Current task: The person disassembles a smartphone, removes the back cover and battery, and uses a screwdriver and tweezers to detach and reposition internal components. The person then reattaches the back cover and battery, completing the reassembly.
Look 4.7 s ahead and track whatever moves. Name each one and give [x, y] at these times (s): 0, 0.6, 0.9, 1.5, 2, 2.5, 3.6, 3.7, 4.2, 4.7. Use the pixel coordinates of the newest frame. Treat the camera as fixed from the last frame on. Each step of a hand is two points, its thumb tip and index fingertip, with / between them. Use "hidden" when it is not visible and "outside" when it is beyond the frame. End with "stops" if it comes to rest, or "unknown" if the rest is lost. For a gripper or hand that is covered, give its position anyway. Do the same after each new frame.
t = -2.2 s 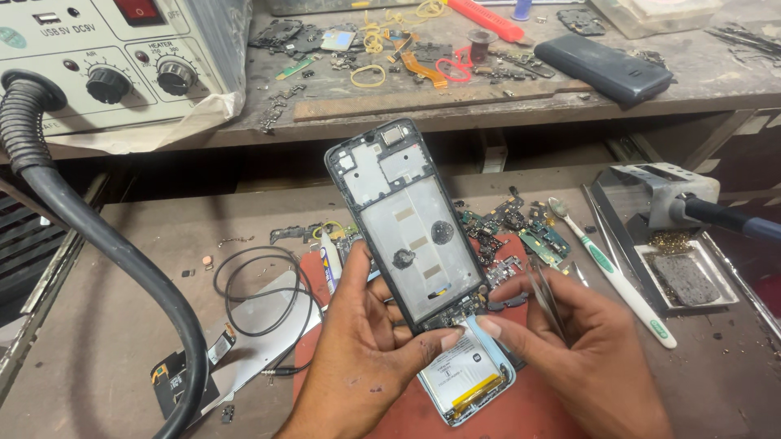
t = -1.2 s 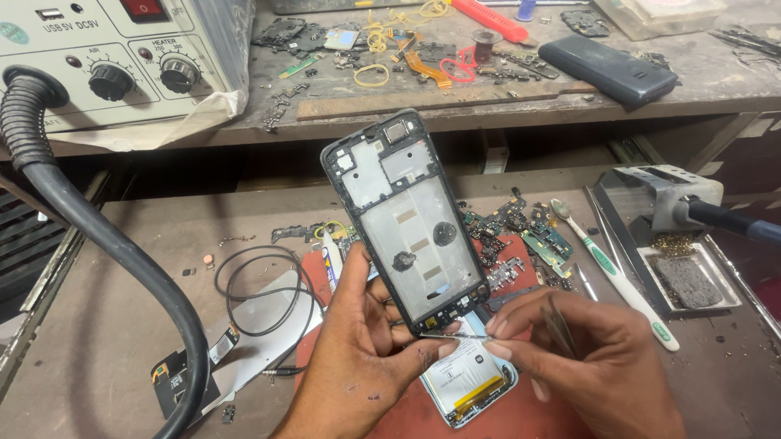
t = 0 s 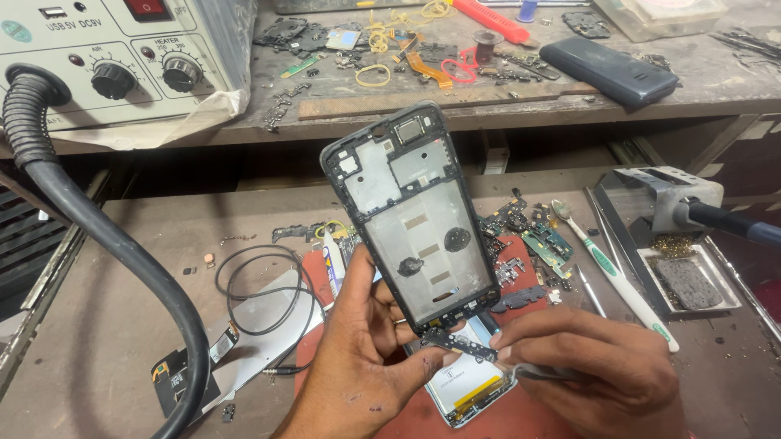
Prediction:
black phone mid-frame with silver plate: [410, 219] [414, 222] [416, 231] [421, 248] [430, 249] [440, 255] [431, 249] [434, 250] [433, 245] [437, 245]
small charging-port circuit board: [460, 344] [465, 332] [466, 331] [465, 339] [477, 337] [485, 342] [481, 330] stops
curved metal tweezers: [542, 372] [549, 341] [546, 321] [537, 325] [542, 308] [555, 308] [559, 306] [561, 308] [565, 298] [569, 302]
left hand: [445, 357]/[394, 230] [458, 360]/[399, 231] [454, 358]/[399, 229] [462, 367]/[404, 235] [457, 349]/[423, 247] [458, 354]/[431, 255] [452, 339]/[422, 242] [454, 339]/[426, 249] [466, 343]/[429, 244] [464, 349]/[440, 258]
right hand: [511, 377]/[510, 355] [516, 347]/[516, 327] [515, 337]/[517, 314] [513, 343]/[509, 319] [512, 339]/[517, 316] [506, 337]/[531, 318] [510, 341]/[534, 312] [508, 345]/[518, 306] [518, 323]/[536, 303] [526, 323]/[549, 298]

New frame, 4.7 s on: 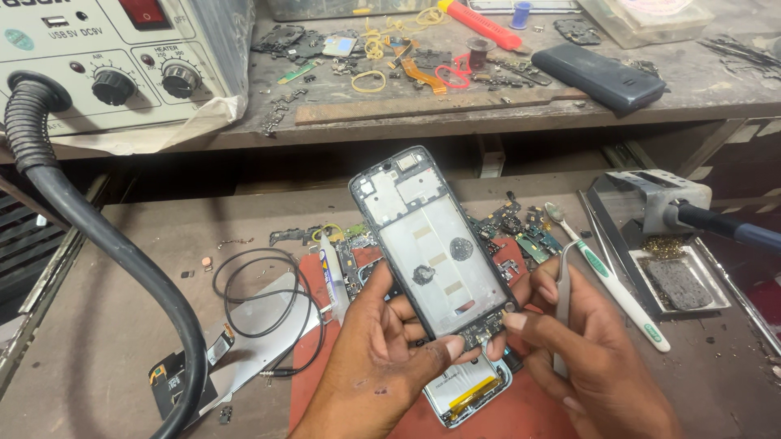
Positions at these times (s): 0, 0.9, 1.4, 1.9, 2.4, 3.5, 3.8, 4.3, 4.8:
black phone mid-frame with silver plate: [433, 246] [442, 246] [458, 254] [456, 257] [474, 245] [443, 256] [437, 263] [418, 276] [416, 272]
small charging-port circuit board: [482, 329] [492, 324] [508, 324] [506, 323] [519, 310] [490, 311] [486, 311] [470, 324] [466, 317]
curved metal tweezers: [563, 302] [567, 302] [570, 310] [568, 309] [579, 303] [544, 306] [539, 309] [523, 318] [519, 314]
phone display panel with flex cable: [242, 348] [242, 348] [242, 348] [242, 348] [242, 348] [228, 349] [239, 346] [244, 333] [198, 340]
coiled black audio cable: [262, 301] [262, 301] [262, 301] [262, 301] [262, 301] [262, 301] [262, 301] [292, 296] [276, 313]
left hand: [459, 348]/[436, 259] [466, 341]/[444, 264] [479, 338]/[455, 276] [471, 339]/[461, 297] [226, 283]/[226, 266] [238, 374]/[208, 290] [248, 366]/[214, 298] [263, 327]/[228, 293] [211, 304]/[198, 268]
right hand: [521, 323]/[543, 298] [501, 327]/[533, 301] [513, 328]/[540, 308] [511, 330]/[539, 303] [528, 313]/[554, 288] [494, 316]/[498, 284] [489, 313]/[491, 281] [474, 328]/[472, 286] [469, 320]/[475, 287]

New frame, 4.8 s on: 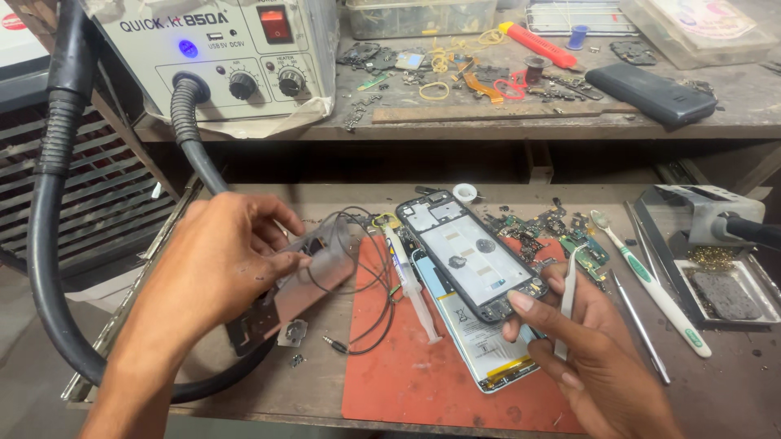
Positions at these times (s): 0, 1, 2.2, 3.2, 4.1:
black phone mid-frame with silver plate: [470, 256] [476, 262] [417, 329] [523, 253] [499, 282]
small charging-port circuit board: [514, 300] [521, 304] [467, 368] [581, 308] [507, 307]
curved metal tweezers: [566, 301] [572, 303] [511, 331] [648, 297] [560, 297]
phone display panel with flex cable: [295, 283] [262, 232] [319, 221] [417, 241] [453, 234]
coiled black audio cable: [356, 268] [356, 227] stops
left hand: [301, 261]/[293, 232] [290, 277]/[299, 254] [312, 243]/[310, 236] [384, 220]/[413, 222] [410, 227]/[439, 220]
right hand: [518, 300]/[524, 276] [525, 306]/[523, 277] [461, 372]/[466, 305] [581, 314]/[616, 295] [557, 306]/[564, 299]

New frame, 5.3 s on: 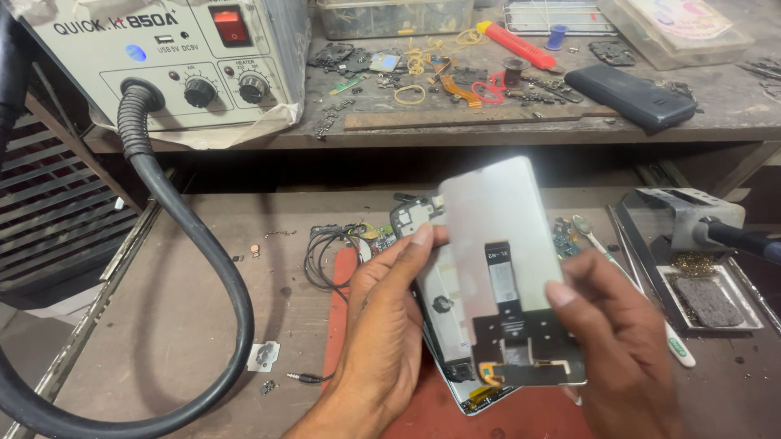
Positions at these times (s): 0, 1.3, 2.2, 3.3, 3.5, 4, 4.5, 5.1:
black phone mid-frame with silver plate: [439, 287] [406, 273] [393, 273] [415, 276] [430, 281] [445, 287] [448, 287] [452, 293]
phone display panel with flex cable: [510, 272] [547, 269] [525, 284] [485, 299] [494, 291] [494, 283] [490, 294] [488, 287]
left hand: [418, 234]/[455, 241] [354, 215]/[421, 195] [334, 217]/[400, 193] [369, 222]/[407, 197] [388, 231]/[405, 199] [412, 238]/[397, 191] [416, 236]/[404, 186] [425, 242]/[402, 179]
right hand: [559, 292]/[556, 301] [604, 293]/[547, 230] [535, 339]/[535, 254] [492, 368]/[498, 278] [500, 347]/[496, 257] [511, 341]/[502, 253] [504, 350]/[494, 260] [492, 341]/[490, 252]

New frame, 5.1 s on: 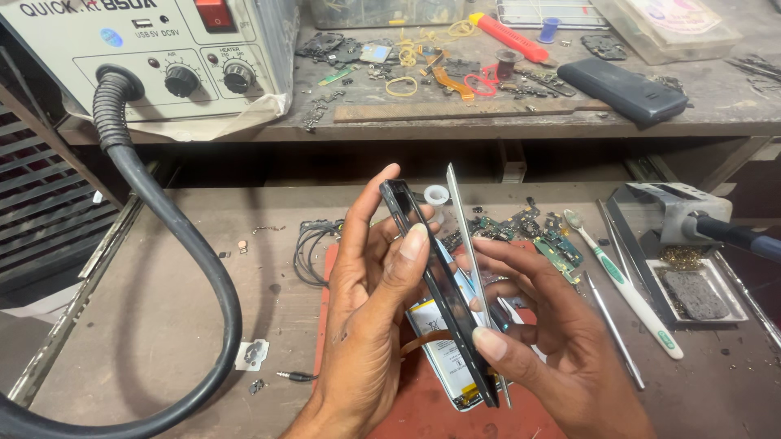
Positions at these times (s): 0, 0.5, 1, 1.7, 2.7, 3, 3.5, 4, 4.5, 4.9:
black phone mid-frame with silver plate: [442, 290] [451, 286] [455, 290] [437, 292] [434, 303] [448, 307] [468, 306] [450, 299] [430, 267] [437, 274]
small charging-port circuit board: hidden hidden hidden hidden hidden hidden hidden hidden [438, 356] [458, 358]
phone display panel with flex cable: [477, 284] [472, 282] [458, 290] [441, 291] [435, 303] [450, 307] [471, 306] [457, 297] [431, 275] [441, 278]
left hand: [413, 238]/[390, 174] [443, 233]/[409, 166] [452, 255]/[427, 176] [390, 240]/[410, 174] [373, 240]/[407, 173] [390, 244]/[424, 178] [425, 264]/[443, 183] [434, 230]/[423, 177] [461, 221]/[404, 167] [406, 234]/[403, 201]
right hand: [482, 339]/[480, 248] [484, 334]/[479, 253] [466, 347]/[472, 264] [439, 406]/[452, 268] [469, 417]/[456, 291] [481, 362]/[469, 282] [503, 339]/[491, 275] [497, 329]/[475, 281] [479, 334]/[456, 310] [496, 313]/[451, 295]

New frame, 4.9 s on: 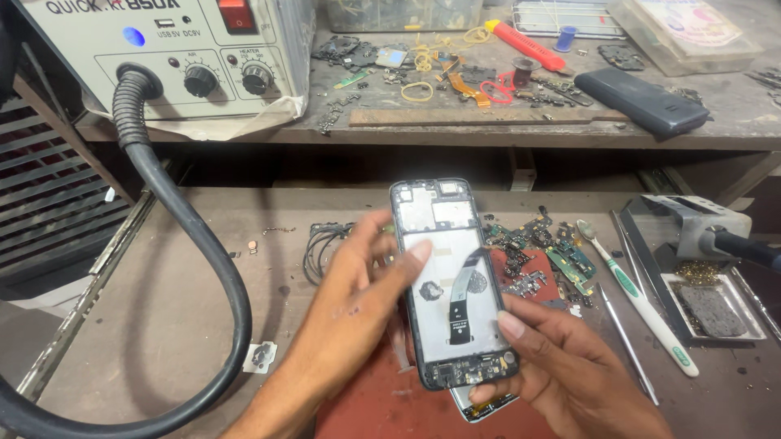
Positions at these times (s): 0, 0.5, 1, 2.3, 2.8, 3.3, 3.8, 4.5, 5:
black phone mid-frame with silver plate: [453, 283] [445, 271] [442, 267] [452, 267] [448, 260] [446, 257] stops
small charging-port circuit board: [472, 368] [460, 357] [459, 353] [467, 355] [469, 348] [470, 346] [471, 346] stops
phone display panel with flex cable: [456, 287] [445, 274] [442, 271] [454, 270] [453, 264] stops
left hand: [425, 243]/[420, 209] [433, 275]/[449, 260] [455, 298]/[440, 244] [465, 301]/[451, 247] [464, 297]/[450, 241] [464, 294]/[449, 246] [465, 295]/[451, 247] [469, 324]/[449, 240] [473, 344]/[451, 243]
right hand: [511, 324]/[464, 304] [514, 337]/[479, 307] [510, 342]/[494, 310] [497, 349]/[484, 296] [495, 342]/[483, 299] [500, 343]/[489, 303] [499, 342]/[480, 303] [500, 348]/[486, 300] [500, 355]/[487, 296]

